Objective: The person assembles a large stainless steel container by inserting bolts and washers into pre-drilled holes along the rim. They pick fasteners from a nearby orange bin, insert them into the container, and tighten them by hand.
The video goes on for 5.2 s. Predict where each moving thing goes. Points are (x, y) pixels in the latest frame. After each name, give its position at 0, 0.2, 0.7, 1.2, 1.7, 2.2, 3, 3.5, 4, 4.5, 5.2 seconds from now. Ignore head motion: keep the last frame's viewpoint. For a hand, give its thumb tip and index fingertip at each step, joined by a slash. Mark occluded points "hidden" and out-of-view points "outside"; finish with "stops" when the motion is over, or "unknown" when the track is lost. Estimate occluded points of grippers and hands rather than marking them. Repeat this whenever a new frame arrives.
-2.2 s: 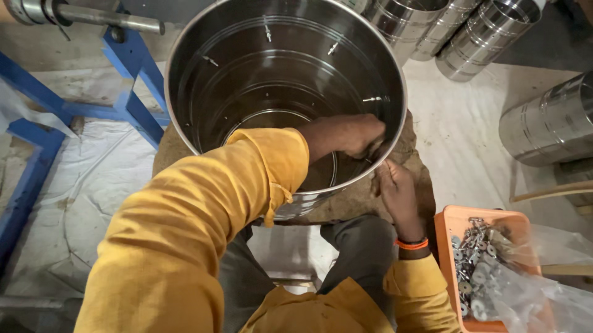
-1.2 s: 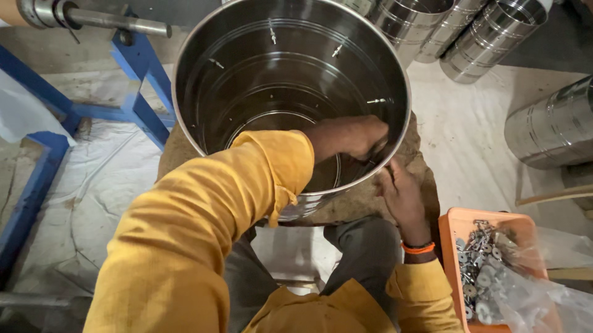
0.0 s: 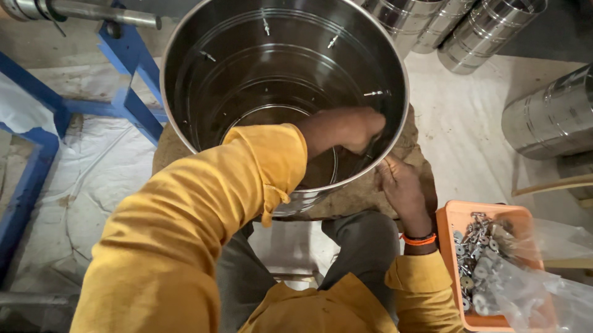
left hand: (363, 144)/(372, 139) (363, 145)/(368, 140) (367, 151)/(367, 143) (374, 144)/(372, 140) (375, 141)/(373, 138) (369, 144)/(368, 141) (368, 145)/(365, 142) (361, 150)/(367, 145) (358, 150)/(367, 144) stops

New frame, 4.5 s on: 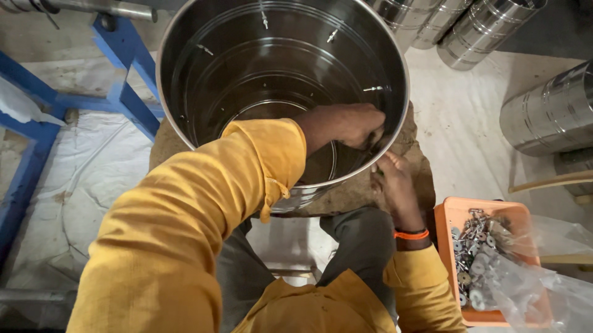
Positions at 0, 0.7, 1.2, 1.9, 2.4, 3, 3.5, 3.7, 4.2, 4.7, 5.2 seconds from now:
large stainless steel container: (283, 93) (283, 93) (283, 93) (283, 93) (283, 93) (281, 90) (272, 96) (274, 99) (252, 84) (261, 79) (261, 79)
left hand: (364, 144)/(373, 142) (362, 146)/(372, 142) (361, 147)/(370, 143) (360, 147)/(370, 141) (364, 148)/(371, 142) (368, 128)/(376, 116) (227, 178)/(227, 140) (234, 178)/(233, 152) (343, 171)/(325, 163) (327, 235)/(332, 228) (305, 246)/(308, 242)
right hand: (377, 154)/(374, 170) (371, 160)/(385, 160) (375, 160)/(378, 147) (375, 155)/(368, 164) (380, 152)/(377, 166) (369, 197)/(365, 204) (372, 219)/(391, 204) (375, 212)/(387, 204) (381, 214)/(388, 203) (427, 244)/(429, 237) (496, 240)/(492, 236)

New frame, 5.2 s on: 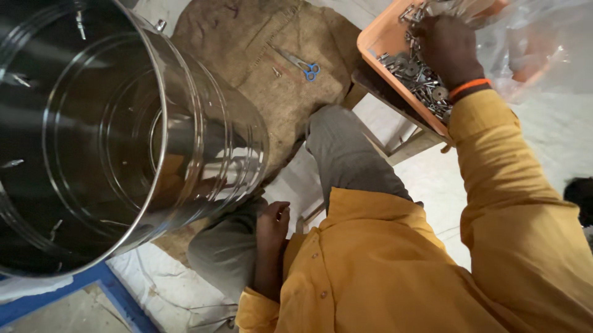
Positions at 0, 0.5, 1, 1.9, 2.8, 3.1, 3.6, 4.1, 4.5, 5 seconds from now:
flat round washer: hidden hidden hidden hidden hidden (267, 207) (269, 202) (266, 199) (268, 196) (281, 194)
small steel bolt: hidden hidden hidden hidden hidden (276, 199) (291, 188) (278, 191) (272, 198) (276, 195)
left hand: (288, 209)/(287, 203) (288, 209)/(288, 203) (289, 211)/(289, 205) (292, 211)/(291, 207) (285, 201)/(285, 201) (272, 208)/(273, 214) (269, 201)/(270, 209) (260, 205)/(268, 202) (264, 202)/(271, 202) (273, 202)/(269, 202)
right hand: (424, 36)/(419, 35) (420, 36)/(422, 33) (435, 16)/(428, 19) (412, 64)/(413, 57) (293, 190)/(297, 186) (278, 204)/(279, 196) (298, 197)/(287, 186) (290, 194)/(283, 189) (281, 200)/(278, 194) (286, 193)/(287, 190)

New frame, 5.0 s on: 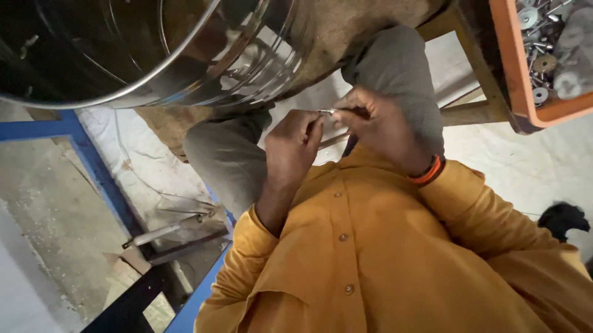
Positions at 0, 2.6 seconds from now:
small steel bolt: (326, 112) (310, 125)
left hand: (321, 119)/(316, 117) (303, 129)/(301, 133)
right hand: (338, 114)/(340, 111) outside

